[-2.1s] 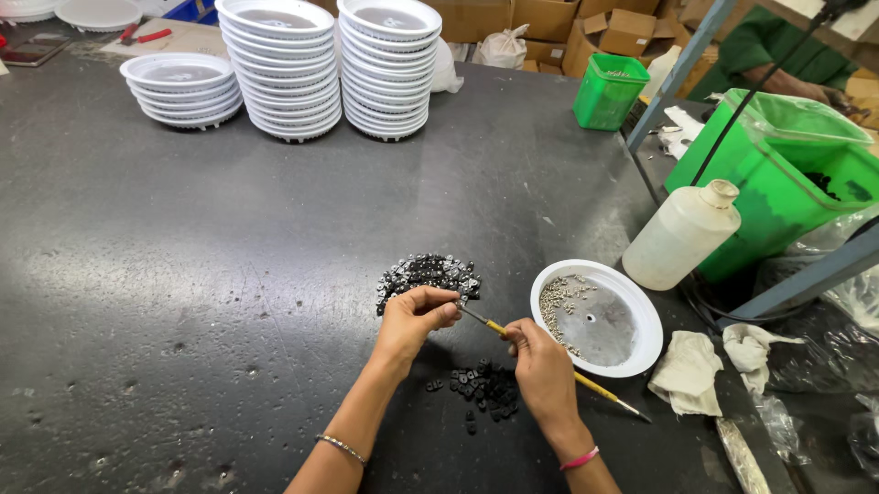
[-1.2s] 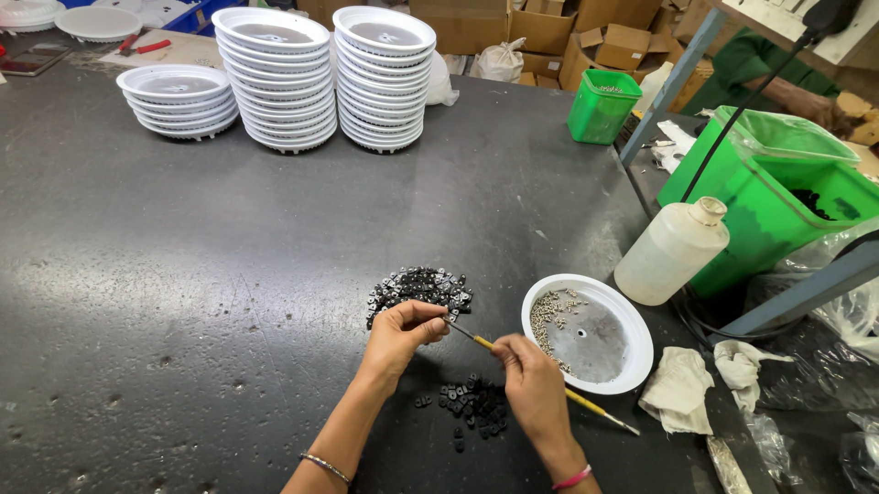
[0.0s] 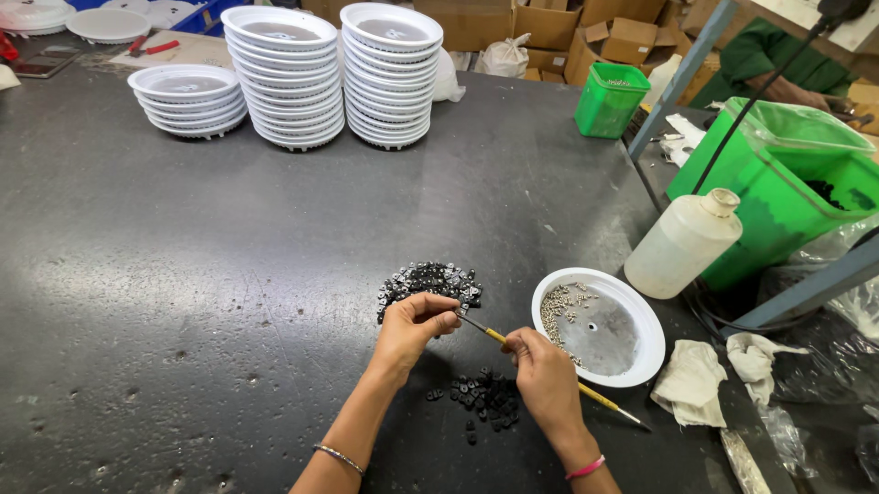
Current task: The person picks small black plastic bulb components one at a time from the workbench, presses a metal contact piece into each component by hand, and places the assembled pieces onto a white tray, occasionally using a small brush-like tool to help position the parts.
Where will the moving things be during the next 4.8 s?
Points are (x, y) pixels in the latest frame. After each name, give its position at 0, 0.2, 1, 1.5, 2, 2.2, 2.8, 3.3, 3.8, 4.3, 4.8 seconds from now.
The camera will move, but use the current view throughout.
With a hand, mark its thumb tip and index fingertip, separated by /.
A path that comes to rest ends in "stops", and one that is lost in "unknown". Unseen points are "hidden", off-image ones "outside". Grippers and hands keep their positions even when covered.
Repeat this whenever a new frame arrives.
yellow-handled thin metal tool: (552, 370) (556, 376) (584, 392) stops
small black plastic bulb component: hidden hidden hidden hidden (469, 324) (466, 318) (469, 321) (470, 324) (466, 319) (485, 337) (476, 331)
left hand: (454, 316)/(456, 306) (452, 312)/(456, 303) (478, 373)/(480, 357) (484, 370)/(475, 357) (467, 330)/(466, 323) (460, 322)/(463, 316) (462, 323)/(467, 317) (463, 326)/(468, 320) (459, 321)/(464, 318) (478, 339)/(483, 335) (469, 331)/(475, 327)
right hand: (511, 337)/(508, 345) (511, 341)/(508, 350) (533, 342)/(534, 332) (573, 334)/(569, 313) (578, 337)/(577, 323) (581, 340)/(578, 330) (568, 335)/(562, 317) (582, 334)/(573, 326) (573, 334)/(576, 325) (565, 332)/(566, 322) (566, 335)/(561, 324)

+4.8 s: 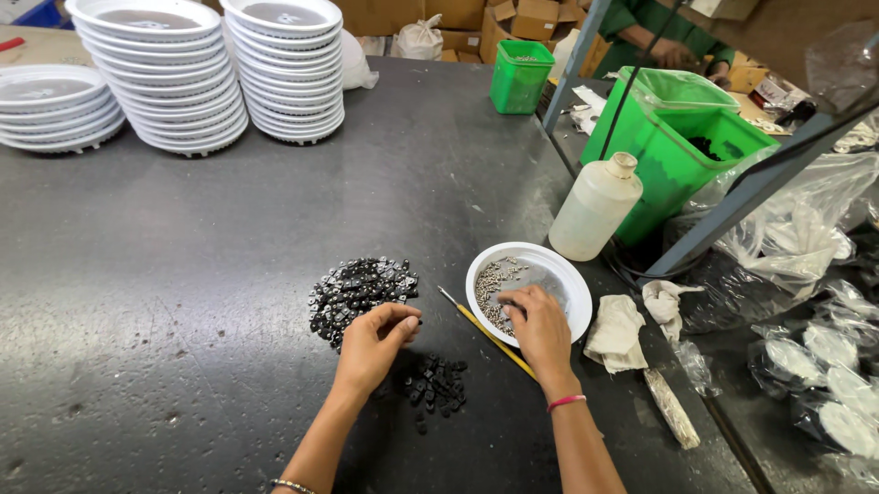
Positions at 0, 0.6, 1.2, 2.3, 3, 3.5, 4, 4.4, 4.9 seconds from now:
small black plastic bulb component: (419, 320) (432, 319) (439, 322) (437, 318) (411, 303) (408, 306) (410, 307) (441, 319) (443, 320)
left hand: (412, 321)/(417, 316) (424, 325)/(430, 313) (433, 327)/(434, 320) (430, 325)/(433, 318) (404, 306)/(412, 300) (409, 311)/(414, 308) (410, 312)/(415, 312) (434, 324)/(436, 319) (438, 327)/(438, 323)
right hand: (506, 308)/(500, 298) (498, 294)/(500, 288) (448, 324)/(449, 319) (451, 322)/(448, 303) (508, 307)/(509, 301) (461, 310)/(459, 303) (451, 315)/(450, 308) (449, 324)/(452, 318) (448, 326)/(453, 320)

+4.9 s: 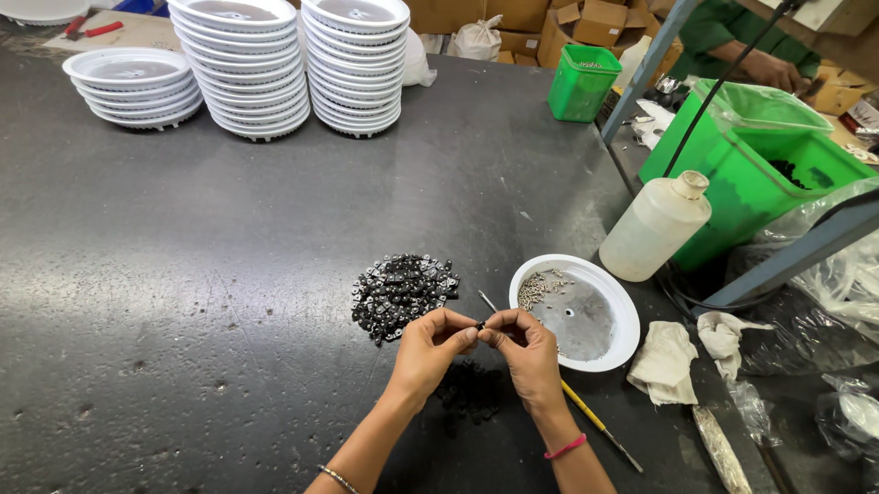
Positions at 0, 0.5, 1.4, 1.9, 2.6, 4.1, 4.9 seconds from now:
left hand: (473, 332)/(474, 328) (472, 340)/(473, 337) (457, 343)/(457, 336) (462, 363)/(459, 355) (463, 339)/(461, 328) (465, 331)/(465, 323) (464, 340)/(468, 330)
right hand: (483, 331)/(489, 327) (485, 340)/(485, 331) (507, 318)/(507, 312) (549, 320)/(548, 313) (542, 322)/(544, 320) (494, 324)/(497, 321) (481, 338)/(478, 331)

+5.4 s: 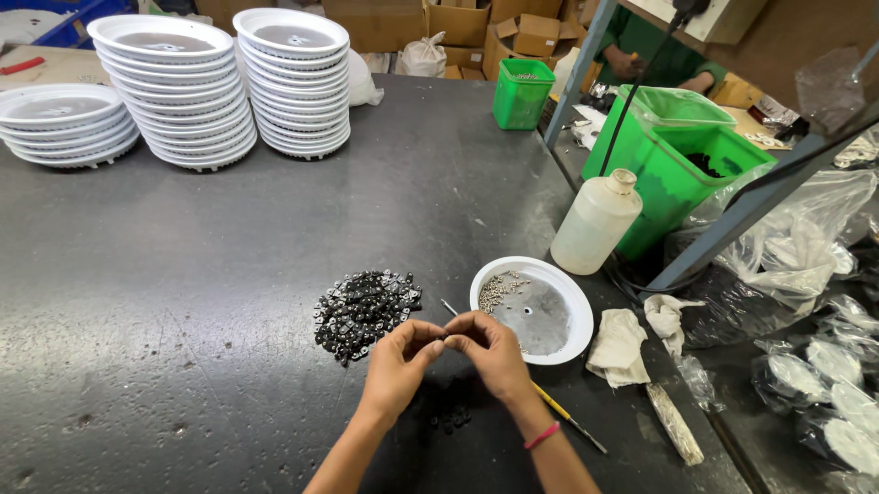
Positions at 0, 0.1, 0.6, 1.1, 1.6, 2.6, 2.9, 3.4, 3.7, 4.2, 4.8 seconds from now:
left hand: (439, 345)/(439, 337) (437, 341)/(438, 333) (438, 341)/(438, 332) (427, 334)/(429, 330) (435, 337)/(440, 324) (441, 349)/(444, 341) (442, 350)/(445, 344) (415, 334)/(422, 322) (360, 308)/(358, 289) (403, 390)/(405, 369) (418, 359)/(416, 351)
right hand: (449, 340)/(449, 331) (478, 317)/(475, 309) (517, 318)/(509, 309) (509, 322)/(510, 317) (470, 320)/(468, 315) (452, 342)/(458, 331) (455, 348)/(455, 338) (456, 340)/(458, 318) (487, 312)/(484, 304) (510, 305)/(509, 299) (505, 329)/(502, 320)

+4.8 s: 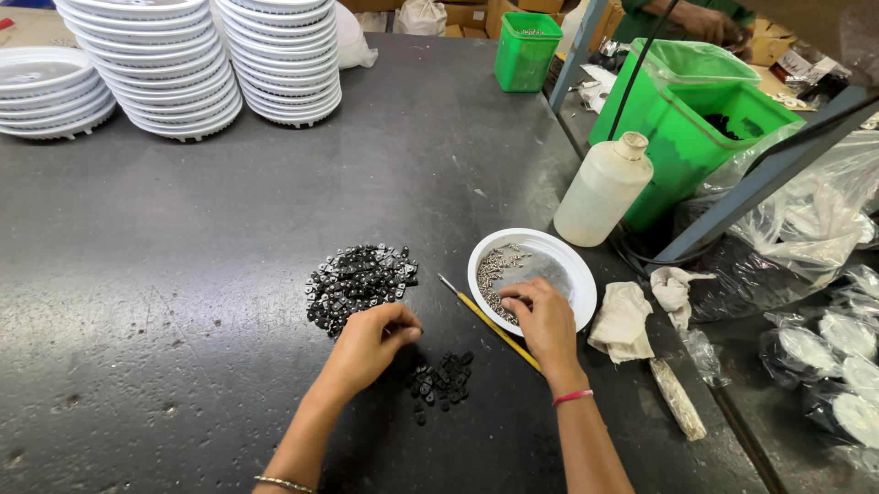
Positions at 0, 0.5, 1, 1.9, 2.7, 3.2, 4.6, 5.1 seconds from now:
small black plastic bulb component: (419, 331) (435, 324) (429, 319) (430, 311) (441, 311) (440, 319) (422, 300) (409, 303)
left hand: (415, 334)/(414, 327) (432, 326)/(429, 320) (426, 322)/(425, 319) (423, 318)/(427, 312) (436, 319)/(435, 315) (431, 326)/(435, 320) (419, 307)/(423, 300) (410, 306)/(410, 306)
right hand: (505, 303)/(502, 294) (498, 297)/(492, 288) (535, 294)/(528, 286) (529, 303)/(533, 300) (446, 312)/(452, 308) (458, 319)/(444, 312) (525, 294)/(528, 291) (452, 310)/(455, 305)

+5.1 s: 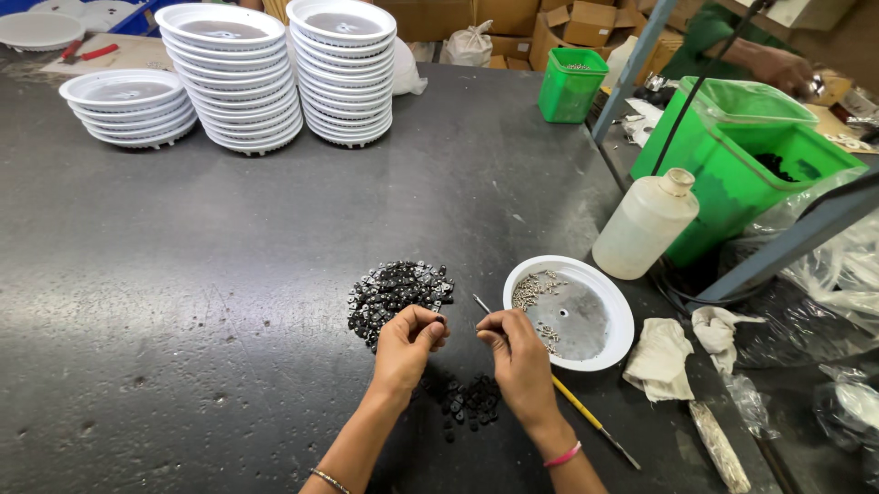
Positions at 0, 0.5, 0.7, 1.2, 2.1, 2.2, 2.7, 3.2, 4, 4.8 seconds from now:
small black plastic bulb component: (441, 321) (450, 319) (467, 329) (474, 332) (491, 325) (493, 323) (471, 306) (467, 309) (436, 300) (432, 308)
left hand: (442, 324)/(442, 323) (448, 325)/(450, 323) (464, 333)/(467, 326) (472, 338)/(466, 336) (485, 335)/(478, 329) (491, 334)/(482, 324) (472, 315)/(468, 307) (463, 309)/(462, 308) (431, 303)/(434, 301) (421, 310)/(429, 301)
right hand: (484, 332)/(487, 326) (477, 335)/(480, 328) (478, 333)/(481, 327) (483, 333)/(487, 327) (500, 326)/(495, 323) (499, 321)/(494, 317) (528, 328)/(527, 329) (540, 339)/(545, 329) (501, 345)/(517, 314) (499, 342)/(506, 340)

